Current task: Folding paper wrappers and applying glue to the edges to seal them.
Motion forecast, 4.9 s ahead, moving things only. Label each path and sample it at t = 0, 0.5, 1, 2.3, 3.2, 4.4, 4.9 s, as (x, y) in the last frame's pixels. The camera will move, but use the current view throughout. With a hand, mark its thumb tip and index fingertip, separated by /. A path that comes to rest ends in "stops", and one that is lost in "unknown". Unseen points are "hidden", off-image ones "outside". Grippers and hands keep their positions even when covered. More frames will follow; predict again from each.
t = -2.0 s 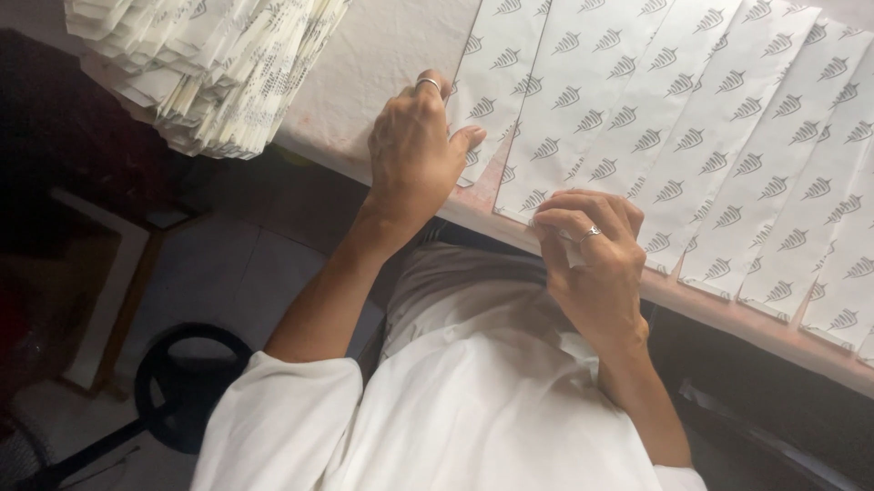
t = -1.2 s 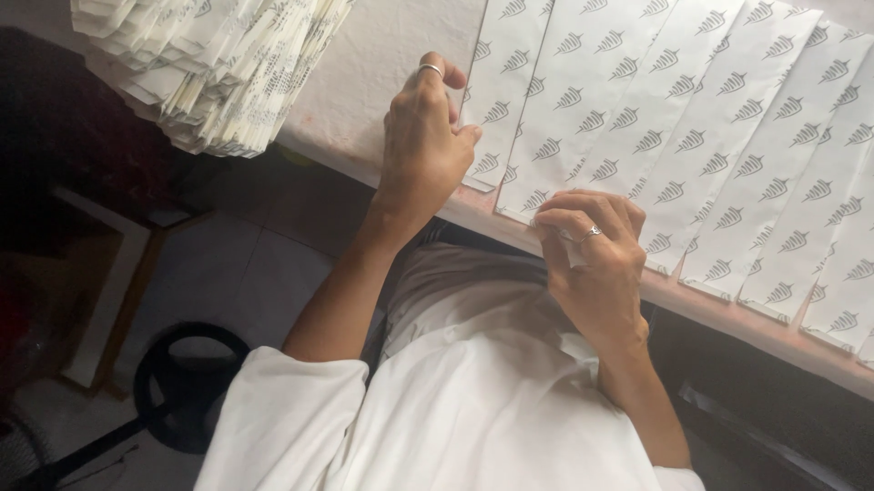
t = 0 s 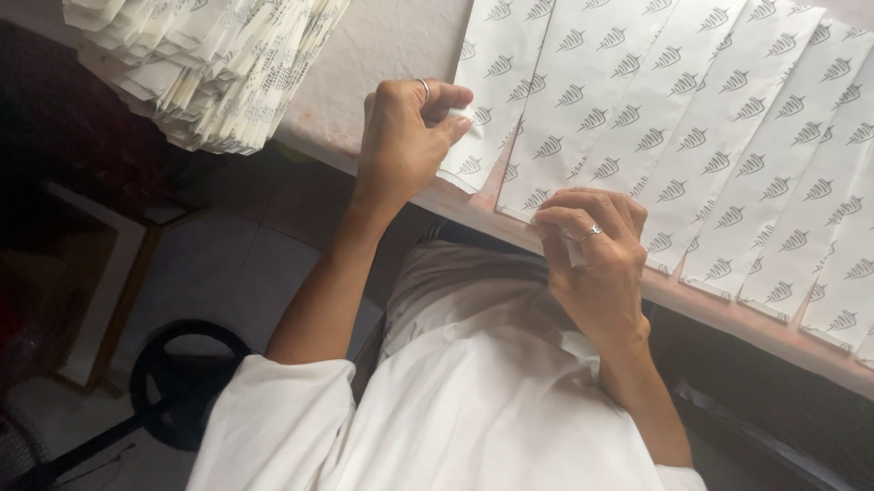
white patterned paper wrapper: hidden hidden hidden hidden hidden (448, 51) (418, 59)
left hand: (470, 121)/(469, 98) (461, 138)/(471, 114) (471, 153)/(467, 106) (450, 186)/(441, 183) outside (468, 134)/(434, 106) (381, 177)/(379, 149)
right hand: (545, 215)/(539, 225) (544, 221)/(535, 220) (549, 214)/(534, 218) (467, 191)/(463, 199) (480, 192)/(466, 201) (484, 200)/(464, 195) (429, 191)/(414, 178)

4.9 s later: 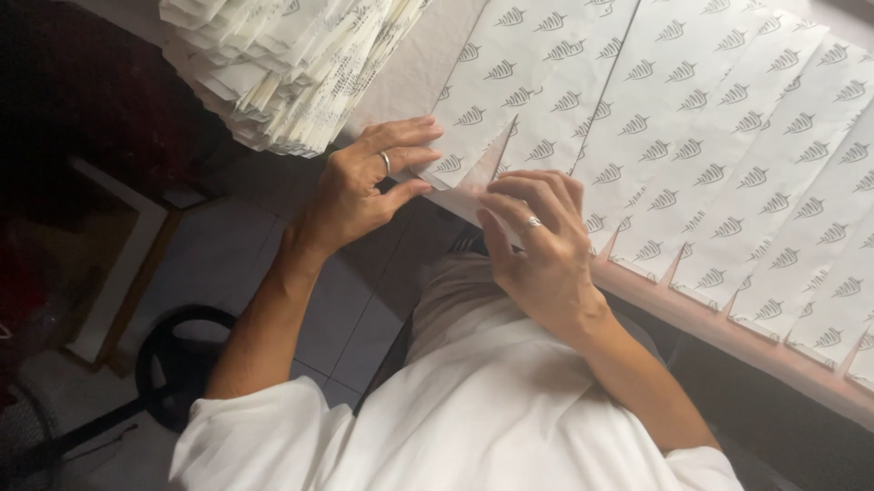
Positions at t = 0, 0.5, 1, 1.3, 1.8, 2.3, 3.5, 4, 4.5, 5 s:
white patterned paper wrapper: (492, 75) (509, 70) (506, 72) (504, 74) (508, 75) (507, 76) (518, 63) (515, 77) stops
left hand: (438, 188)/(442, 161) (457, 184)/(460, 184) (450, 179)/(448, 177) (456, 174)/(447, 169) (445, 158)/(456, 154) (471, 181)/(473, 155) (499, 184)/(511, 156) outside outside (479, 111)/(462, 109)
right hand: (489, 206)/(480, 194) (465, 189)/(457, 183) (469, 186)/(465, 187) (471, 181)/(465, 189) (481, 186)/(472, 192) (503, 211)/(513, 188) (520, 201)/(522, 200) (519, 201)/(533, 214) stops

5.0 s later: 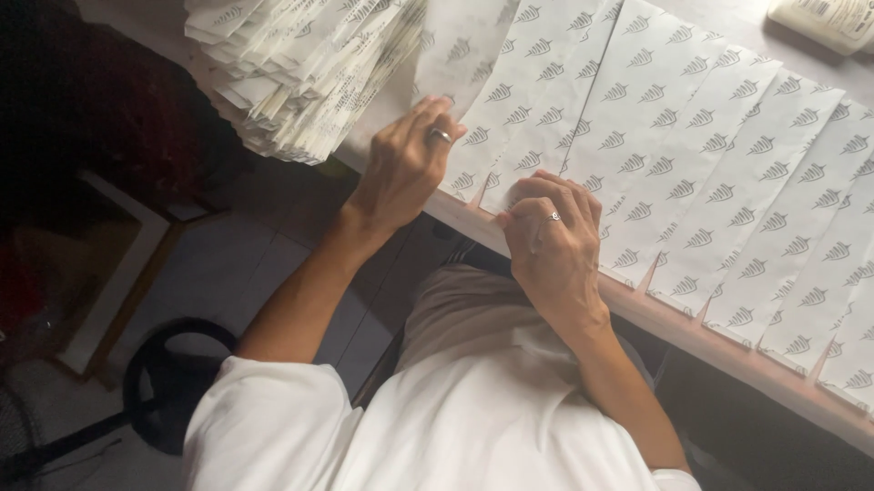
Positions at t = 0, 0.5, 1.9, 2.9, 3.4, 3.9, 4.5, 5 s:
white patterned paper wrapper: (457, 55) (429, 51) (496, 70) (447, 76) (437, 76) (436, 71) (441, 75) (443, 77)
left hand: (467, 127)/(451, 125) (456, 88)/(437, 93) (349, 30)/(367, 47) (406, 102)/(395, 97) (389, 129)/(390, 130) (385, 150)/(382, 155) (391, 149)/(379, 137) (387, 147)/(376, 123)
right hand: (505, 208)/(513, 217) (502, 207)/(514, 212) (406, 177)/(424, 148) (411, 184)/(423, 168) (396, 161)/(392, 169) (400, 166)/(398, 167) (408, 163)/(413, 171) (415, 166)/(416, 176)

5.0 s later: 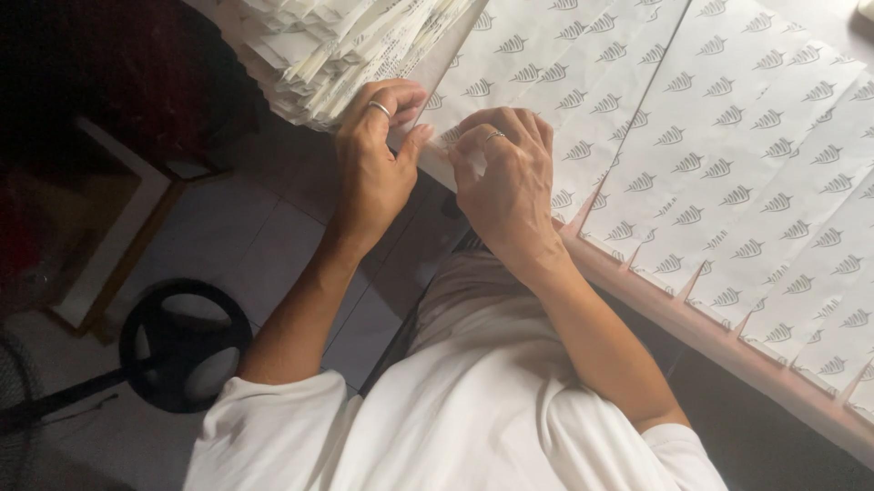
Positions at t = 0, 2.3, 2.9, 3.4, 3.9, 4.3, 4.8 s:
white patterned paper wrapper: (509, 52) (682, 16) hidden hidden hidden hidden hidden
left hand: (431, 125)/(425, 98) outside outside outside outside outside outside
right hand: (459, 148)/(459, 159) outside outside outside outside outside outside

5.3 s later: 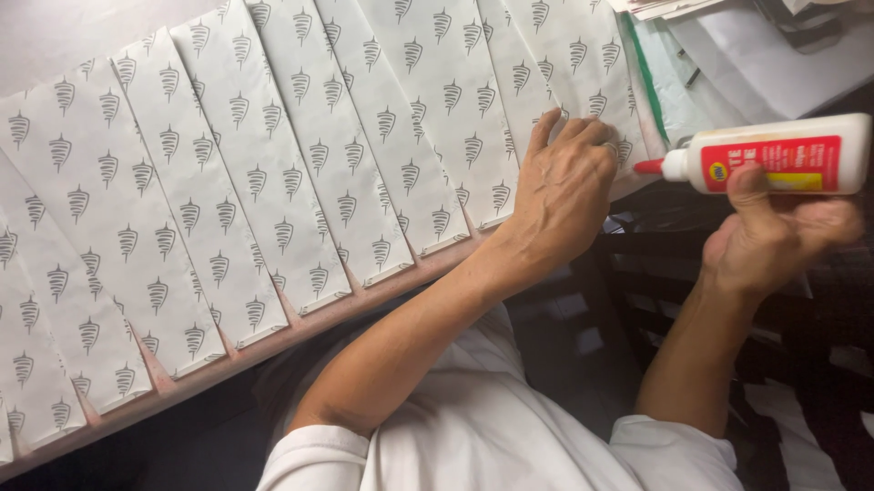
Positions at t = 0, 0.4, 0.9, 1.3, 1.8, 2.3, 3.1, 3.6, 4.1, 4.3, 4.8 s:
white glue bottle with red nozzle: (767, 157) (760, 157) (758, 191) (723, 177) (655, 190) (711, 185) (714, 191) (588, 200) (636, 194) (583, 197) (628, 196)
left hand: (575, 172)/(596, 184) (577, 172)/(593, 186) (523, 196)/(536, 209) (513, 196)/(528, 218) (554, 220)/(543, 204) (578, 187)/(531, 212) (455, 201)/(473, 222) (505, 240)/(485, 223) (505, 210)/(477, 227) (452, 224)/(481, 218) (391, 226)/(406, 252)
right hand: (744, 158)/(817, 173) (744, 162)/(806, 204) (736, 197)/(805, 169) (699, 187)/(749, 160) (628, 203)/(664, 200) (693, 195)/(763, 200) (690, 201)/(729, 177) (561, 220)/(595, 217) (618, 206)/(701, 209) (559, 212)/(596, 213) (615, 207)/(668, 195)

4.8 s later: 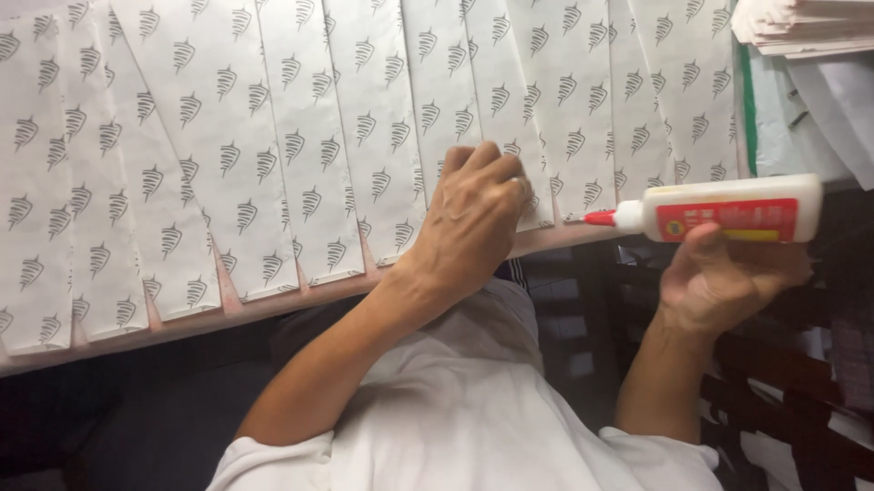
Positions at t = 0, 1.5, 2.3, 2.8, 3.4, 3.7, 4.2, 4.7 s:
white glue bottle with red nozzle: (721, 213) (682, 216) (596, 210) (554, 216) (523, 214) (473, 220) (521, 216) (553, 215)
left hand: (487, 195)/(500, 222) (463, 198)/(474, 199) (444, 221)/(430, 250) (417, 225)/(435, 245) (399, 263)/(366, 269) (391, 270)/(372, 256) (378, 233)/(370, 260) (340, 245)/(359, 236)
right hand: (710, 220)/(758, 220) (662, 228)/(664, 225) (577, 227)/(607, 217) (538, 236)/(566, 224) (510, 233)/(540, 223) (460, 248)/(516, 194) (504, 242)/(576, 235) (547, 235)/(601, 238)

